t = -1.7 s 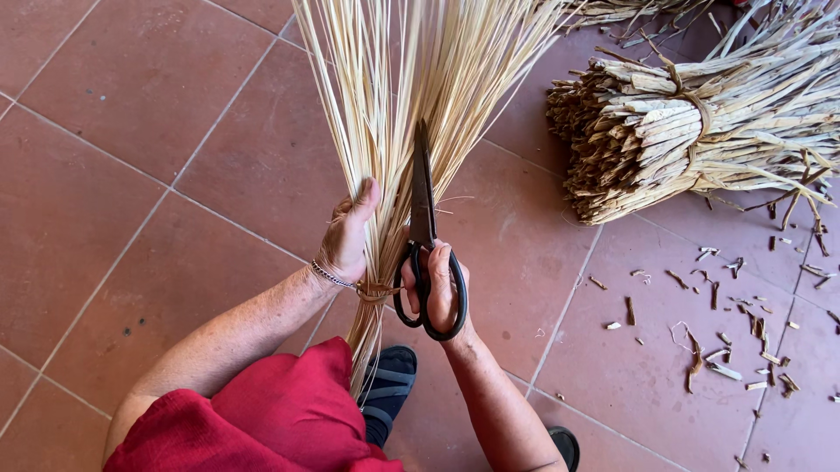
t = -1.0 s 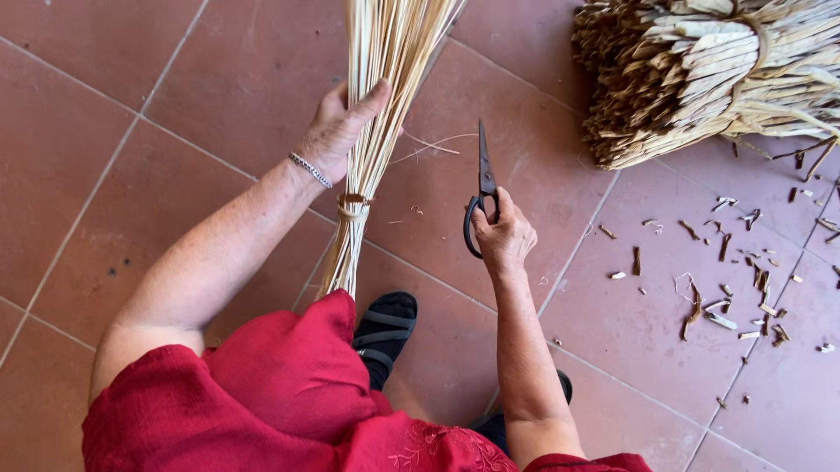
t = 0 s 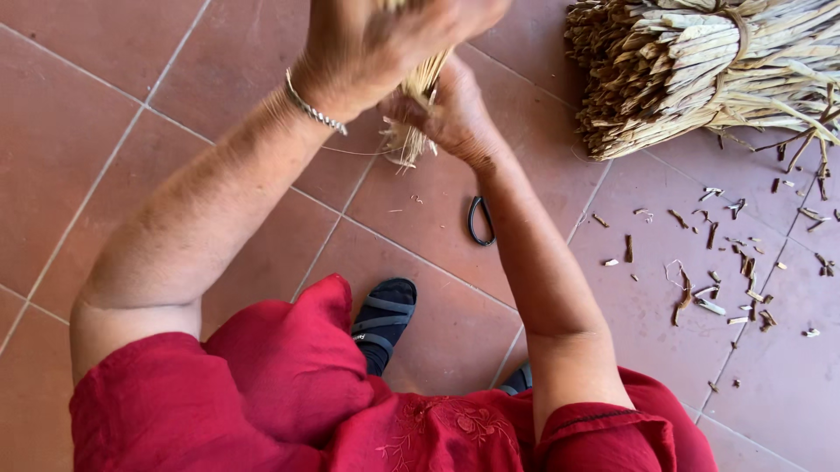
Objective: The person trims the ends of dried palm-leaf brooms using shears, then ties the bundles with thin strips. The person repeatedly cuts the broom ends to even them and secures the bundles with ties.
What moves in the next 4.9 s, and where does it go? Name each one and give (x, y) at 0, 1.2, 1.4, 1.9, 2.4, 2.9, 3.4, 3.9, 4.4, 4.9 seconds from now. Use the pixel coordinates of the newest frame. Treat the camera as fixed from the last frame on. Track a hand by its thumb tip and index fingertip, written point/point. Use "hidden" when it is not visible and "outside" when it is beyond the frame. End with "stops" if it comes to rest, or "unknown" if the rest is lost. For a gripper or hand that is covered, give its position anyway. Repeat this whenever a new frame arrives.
tied bundle of thin pale palm strips: (420, 79) (445, 42) (403, 78) (400, 65) (319, 92) (350, 101) (312, 124) (307, 113) (390, 95) (410, 95)
left hand: (472, 24)/outside (441, 209)/(440, 198) (428, 205)/(428, 204) (369, 143)/(406, 164) (354, 138)/(399, 148) (378, 147)/(408, 167) (331, 108)/(329, 117) (301, 83)/(304, 87) (435, 108)/(427, 87) (452, 54)/(450, 41)
right hand: (382, 96)/(389, 60) (425, 70)/(418, 66) (387, 149)/(398, 141) (408, 161)/(412, 146) (385, 159)/(399, 135) (390, 229)/(420, 188) (415, 220)/(422, 208) (401, 224)/(409, 205) (383, 169)/(393, 124) (385, 170)/(417, 95)

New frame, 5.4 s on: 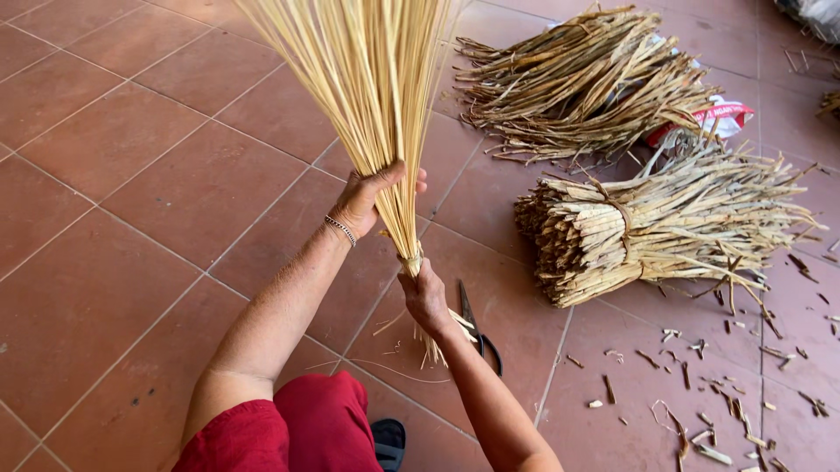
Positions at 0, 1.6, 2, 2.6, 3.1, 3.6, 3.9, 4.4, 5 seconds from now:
tied bundle of thin pale palm strips: (403, 229) (427, 213) (406, 192) (337, 164) (332, 167) (326, 161) (308, 160) (296, 158) (298, 156)
black metal shears: (472, 328) (472, 328) (472, 328) (472, 328) (472, 328) (472, 328) (461, 297) (486, 271) (468, 245)
right hand: (404, 275)/(407, 257) (413, 230)/(441, 195) (406, 219)/(416, 209) (487, 238)/(496, 224) (485, 234)/(490, 246) (505, 264)/(496, 271) (456, 341)/(473, 322) (477, 296)/(479, 295) (453, 293)/(471, 270)

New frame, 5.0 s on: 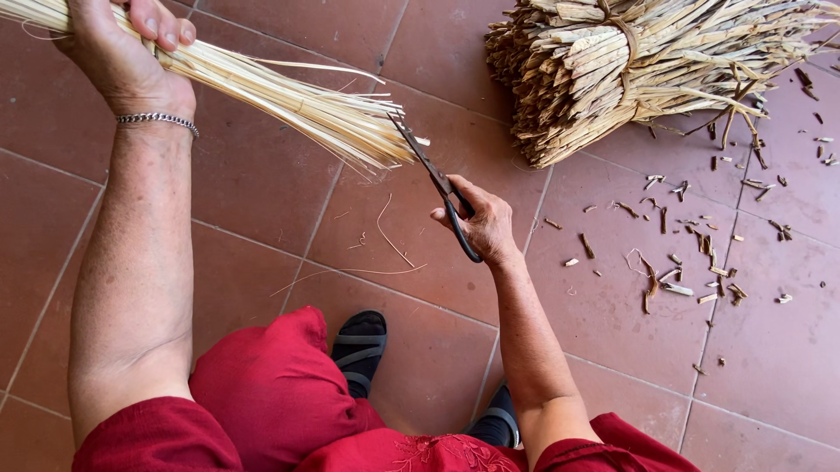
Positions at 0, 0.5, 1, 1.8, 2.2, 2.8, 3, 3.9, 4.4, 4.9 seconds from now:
tied bundle of thin pale palm strips: (165, 55) (166, 53) (171, 60) (140, 43) (103, 41) (110, 43) (109, 42) (105, 39) (102, 36) (99, 33)
black metal shears: (440, 184) (468, 174) (440, 186) (503, 167) (483, 184) (501, 171) (532, 159) (476, 187) (535, 158) (505, 182)
left hand: outside/(129, 29) outside/(121, 27) outside/(133, 35) outside/(89, 24) outside/(58, 26) outside/(64, 29) outside/(57, 19) outside/(59, 23) outside/(53, 15) outside/(41, 12)
right hand: (430, 213)/(449, 179) (462, 195)/(472, 165) (428, 226)/(450, 175) (486, 195)/(501, 160) (466, 222)/(491, 170) (486, 191)/(495, 165) (520, 179)/(517, 155) (462, 219)/(482, 174) (524, 180)/(527, 146) (487, 228)/(512, 171)

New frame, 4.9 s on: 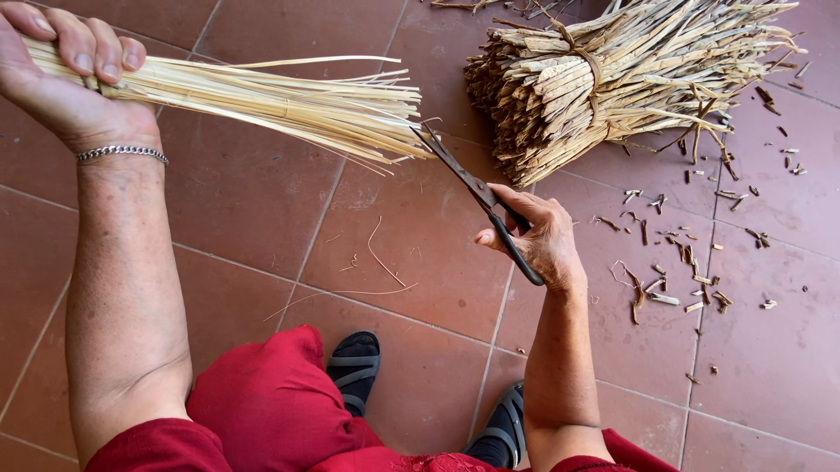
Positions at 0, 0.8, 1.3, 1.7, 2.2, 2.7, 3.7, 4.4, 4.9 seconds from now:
tied bundle of thin pale palm strips: (108, 81) (117, 86) (152, 60) (166, 52) (232, 74) (292, 123) (345, 273) (348, 261) (348, 261)
black metal shears: (480, 194) (482, 189) (508, 167) (509, 177) (461, 178) (430, 176) (402, 263) (389, 280) (392, 281)
left hand: outside/(56, 65) (2, 34)/(73, 72) (121, 39)/(115, 22) (154, 29)/(144, 30) (218, 57)/(227, 61) (283, 106)/(286, 108) (324, 255)/(333, 274) (317, 263)/(322, 272) (321, 273)/(325, 282)
right hand: (471, 240)/(492, 186) (471, 214)/(482, 184) (515, 197)/(500, 163) (507, 187)/(492, 182) (446, 203)/(460, 171) (424, 205)/(439, 169) (412, 260)/(402, 270) (400, 266)/(389, 301) (404, 267)/(396, 302)

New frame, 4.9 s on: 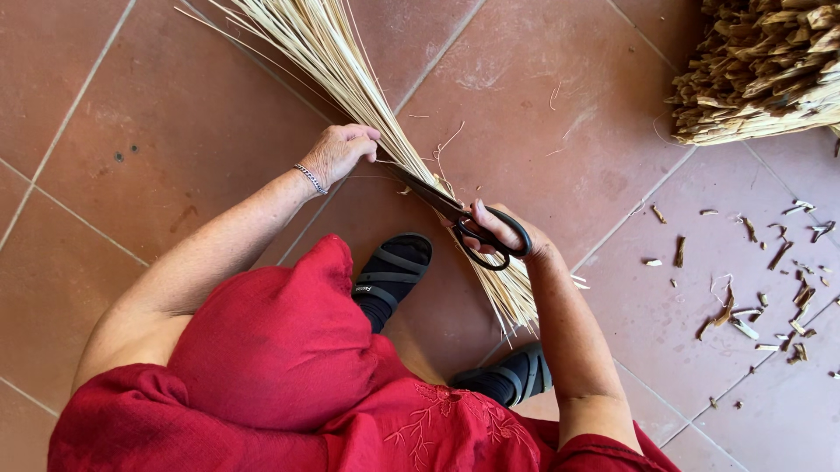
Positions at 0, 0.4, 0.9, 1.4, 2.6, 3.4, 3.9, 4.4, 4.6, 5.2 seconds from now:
tied bundle of thin pale palm strips: (413, 164) (413, 164) (413, 164) (413, 164) (455, 193) (462, 205) (478, 209) (463, 206) (457, 207) (447, 211)
black metal shears: (457, 212) (463, 206) (466, 204) (475, 202) (557, 161) stops
left hand: (371, 146)/(371, 157) (370, 159)/(367, 172) (367, 170)/(368, 178) (345, 181)/(346, 180) (418, 140)/(427, 128) (450, 138)/(452, 117) (434, 137)/(442, 116) (451, 147)/(455, 115) (449, 131)/(453, 107) (446, 129)/(448, 109)
right hand: (479, 202)/(448, 226) (486, 198)/(456, 222) (477, 203)/(455, 223) (488, 204)/(475, 214) (466, 168)/(474, 145) (467, 161)/(468, 150) (515, 147)/(501, 146) (476, 159)/(469, 145) (472, 160)/(481, 135) (459, 167)/(460, 152)

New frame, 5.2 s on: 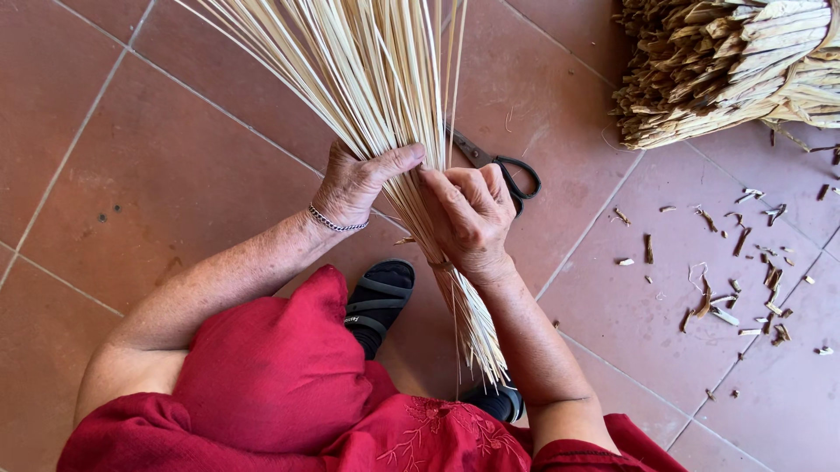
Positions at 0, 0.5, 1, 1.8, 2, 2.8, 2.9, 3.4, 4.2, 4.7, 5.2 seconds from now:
tied bundle of thin pale palm strips: (423, 226) (431, 226) (431, 232) (441, 231) (437, 232) (402, 225) (403, 222) (401, 225) (420, 242) (413, 245) (433, 232)
left hand: (414, 153)/(414, 135) (410, 150)/(412, 134) (410, 158)/(413, 133) (401, 167)/(408, 142) (405, 154)/(400, 132) (406, 159)/(422, 128) (408, 163)/(423, 131) (414, 160)/(422, 157) (440, 182)/(440, 178) (428, 168)/(430, 170) (418, 144)/(437, 142)
right hand: (429, 185)/(428, 171) (465, 166)/(458, 172) (427, 191)/(436, 168) (492, 173)/(474, 173) (473, 177)/(459, 176) (428, 190)/(412, 194) (426, 187)/(412, 192) (422, 189)/(420, 188) (467, 12)/(471, 7) outside (441, 209)/(456, 140)

